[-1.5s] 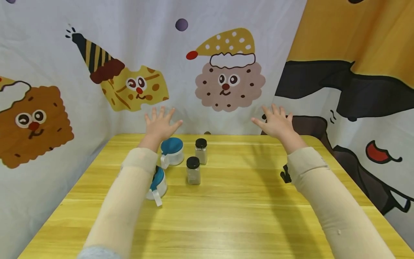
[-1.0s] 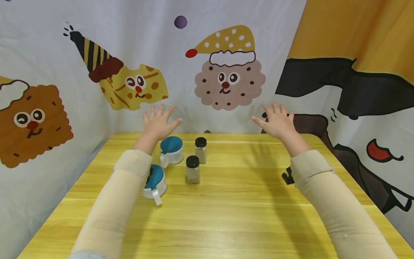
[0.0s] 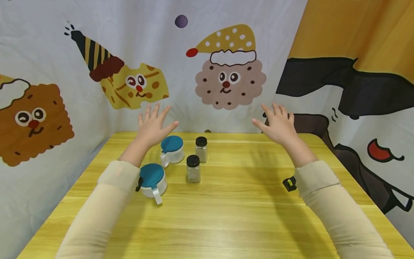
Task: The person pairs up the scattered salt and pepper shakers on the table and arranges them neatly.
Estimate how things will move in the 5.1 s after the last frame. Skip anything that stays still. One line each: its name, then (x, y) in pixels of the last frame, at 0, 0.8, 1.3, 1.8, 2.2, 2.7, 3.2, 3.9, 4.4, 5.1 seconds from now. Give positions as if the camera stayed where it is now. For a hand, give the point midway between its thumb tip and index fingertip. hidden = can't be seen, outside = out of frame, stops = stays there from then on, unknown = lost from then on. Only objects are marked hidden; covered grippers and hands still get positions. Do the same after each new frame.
left hand: (174, 114) (169, 117) (164, 119) (154, 126) (149, 133) (148, 145) (145, 151) (144, 161) (143, 166) (148, 171)

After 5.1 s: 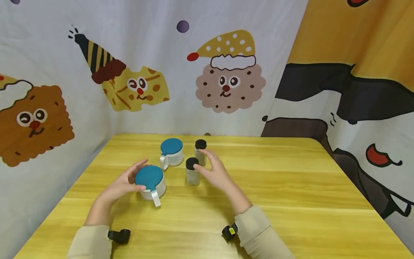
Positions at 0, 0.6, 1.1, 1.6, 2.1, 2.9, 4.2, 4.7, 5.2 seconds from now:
white seasoning pot with blue lid: (151, 182) (151, 182) (151, 182) (151, 182) (152, 182) (150, 181) (155, 177) (164, 174) (173, 174)
glass shaker with black cap: (193, 171) (193, 171) (193, 171) (193, 171) (192, 172) (193, 171) (203, 168) (210, 167) (219, 169)
left hand: (147, 173) (150, 176) (150, 177) (151, 178) (152, 178) (151, 176) (156, 171) (165, 169) (175, 168)
right hand: (197, 157) (195, 159) (192, 162) (191, 163) (191, 163) (192, 163) (203, 160) (210, 159) (219, 162)

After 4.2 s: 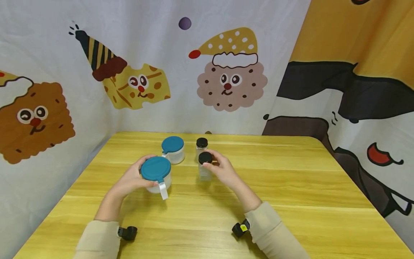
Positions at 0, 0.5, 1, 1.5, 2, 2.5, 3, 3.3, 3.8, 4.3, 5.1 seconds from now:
white seasoning pot with blue lid: (157, 175) (166, 172) (175, 172) (186, 173) (194, 174) (203, 175) (215, 177) (218, 178) (226, 179) (234, 180) (245, 181)
glass shaker with black cap: (205, 166) (212, 165) (221, 167) (229, 170) (238, 175) (246, 178) (251, 179) (256, 178) (263, 177) (272, 177) (282, 180)
left hand: (158, 169) (167, 167) (176, 166) (186, 167) (195, 169) (205, 170) (217, 172) (220, 172) (229, 173) (237, 174) (248, 176)
right hand: (205, 158) (212, 157) (221, 160) (229, 162) (239, 167) (248, 170) (254, 171) (260, 170) (267, 171) (276, 170) (287, 172)

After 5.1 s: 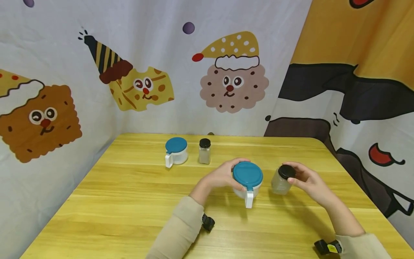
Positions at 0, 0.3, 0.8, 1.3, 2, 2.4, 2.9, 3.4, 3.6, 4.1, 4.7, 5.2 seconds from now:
white seasoning pot with blue lid: (247, 181) (249, 181) (253, 182) (255, 183) (257, 184) stops
left hand: (250, 175) (253, 176) (256, 178) (259, 178) (261, 179) (262, 181) (261, 181) (261, 182) (261, 182) (260, 182) (259, 178) (256, 174)

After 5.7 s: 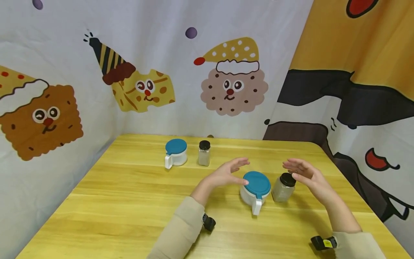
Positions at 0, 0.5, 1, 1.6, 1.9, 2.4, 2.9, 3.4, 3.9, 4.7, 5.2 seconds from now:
left hand: (250, 171) (238, 165) (226, 162) (212, 157) (203, 154) (193, 155) (183, 153) (178, 150) (174, 146) (171, 143) (173, 142)
right hand: (292, 168) (290, 163) (288, 156) (280, 151) (275, 149) (264, 147) (250, 147) (240, 145) (232, 142) (218, 138) (214, 139)

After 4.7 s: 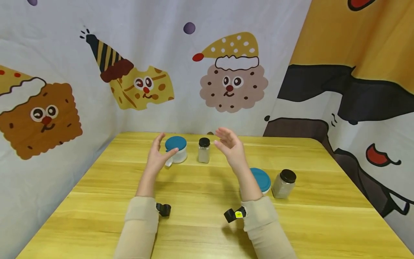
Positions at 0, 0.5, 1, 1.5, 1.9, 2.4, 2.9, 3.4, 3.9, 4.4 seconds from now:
right hand: (217, 135) (213, 136) (210, 137) (208, 139) (208, 140) (208, 141) stops

